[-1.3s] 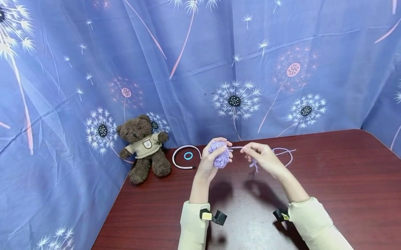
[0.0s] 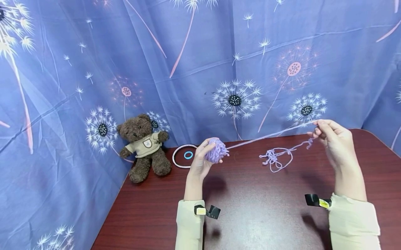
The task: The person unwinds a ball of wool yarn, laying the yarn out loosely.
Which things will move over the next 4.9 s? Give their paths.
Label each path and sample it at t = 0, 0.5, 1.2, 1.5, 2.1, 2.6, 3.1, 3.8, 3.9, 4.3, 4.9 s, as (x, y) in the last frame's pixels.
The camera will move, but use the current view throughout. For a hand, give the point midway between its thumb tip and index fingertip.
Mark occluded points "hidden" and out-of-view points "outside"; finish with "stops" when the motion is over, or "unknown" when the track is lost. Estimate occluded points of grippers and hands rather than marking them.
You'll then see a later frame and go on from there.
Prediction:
ball of lavender yarn: (216, 150) (211, 144) (204, 144) (201, 145) (199, 145) (204, 144) (212, 145) (228, 148) (229, 148) (237, 145) (221, 144)
left hand: (218, 142) (215, 142) (208, 139) (205, 138) (200, 139) (204, 139) (213, 139) (228, 143) (229, 143) (234, 143) (226, 140)
right hand: (319, 123) (326, 122) (337, 121) (346, 120) (362, 128) (340, 133) (305, 135) (233, 163) (235, 161) (245, 149) (240, 156)

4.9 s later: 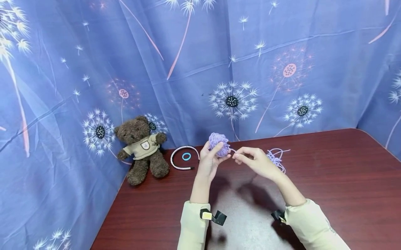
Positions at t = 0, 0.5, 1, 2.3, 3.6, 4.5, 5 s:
ball of lavender yarn: (219, 145) (213, 147) (215, 149) (206, 148) (199, 146) (217, 147) (216, 149)
left hand: (224, 141) (217, 143) (220, 147) (209, 145) (202, 140) (220, 142) (223, 142)
right hand: (237, 157) (264, 138) (286, 130) (332, 130) (326, 142) (234, 152) (243, 151)

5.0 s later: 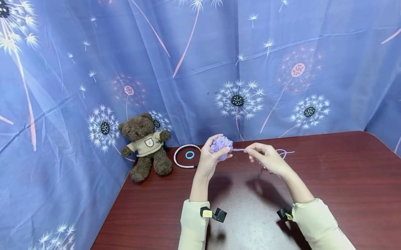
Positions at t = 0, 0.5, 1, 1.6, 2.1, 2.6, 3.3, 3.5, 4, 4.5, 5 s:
ball of lavender yarn: (221, 148) (216, 149) (209, 147) (204, 147) (208, 148) (217, 149) (222, 150) (221, 150) (232, 160) (214, 153) (205, 152)
left hand: (228, 142) (224, 143) (217, 141) (211, 141) (214, 141) (224, 143) (228, 143) (226, 143) (238, 153) (220, 145) (211, 143)
right hand: (248, 151) (270, 139) (298, 133) (337, 136) (324, 141) (270, 144) (236, 161) (244, 153) (264, 139) (302, 129) (329, 134)

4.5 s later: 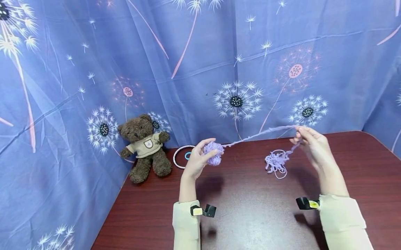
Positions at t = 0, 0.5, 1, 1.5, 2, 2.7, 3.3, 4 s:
ball of lavender yarn: (213, 153) (204, 153) (205, 152) (217, 154) (216, 153) (205, 151) (196, 151) (211, 153)
left hand: (219, 145) (210, 144) (210, 144) (223, 146) (222, 145) (210, 143) (201, 142) (218, 144)
right hand: (299, 129) (327, 135) (324, 141) (257, 143) (233, 162) (290, 132) (330, 134) (292, 137)

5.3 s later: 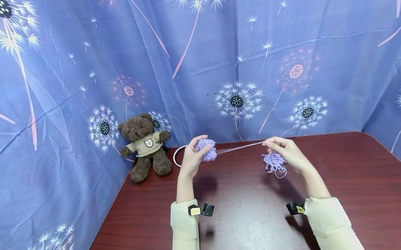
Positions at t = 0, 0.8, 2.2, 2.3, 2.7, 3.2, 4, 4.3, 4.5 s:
ball of lavender yarn: (206, 150) (206, 154) (202, 149) (202, 149) (208, 148) (223, 151) (235, 151) (233, 152) (228, 150)
left hand: (212, 142) (211, 146) (201, 141) (200, 141) (206, 141) (222, 143) (238, 151) (241, 152) (237, 148)
right hand: (267, 144) (310, 133) (326, 135) (327, 137) (308, 143) (240, 157) (243, 151) stops

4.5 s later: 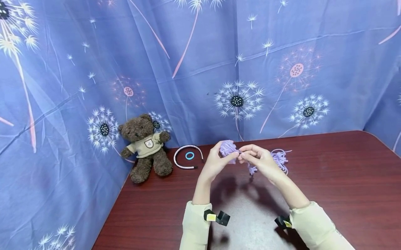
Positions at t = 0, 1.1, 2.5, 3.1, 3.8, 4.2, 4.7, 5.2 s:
ball of lavender yarn: (229, 151) (206, 148) (223, 149) (224, 150) (226, 155) (216, 153) (209, 150) (215, 150)
left hand: (237, 148) (213, 143) (229, 147) (230, 146) (231, 150) (220, 148) (214, 145) (220, 145)
right hand: (243, 153) (299, 132) (274, 140) (244, 157) (293, 132) (321, 131) (324, 135) (311, 137)

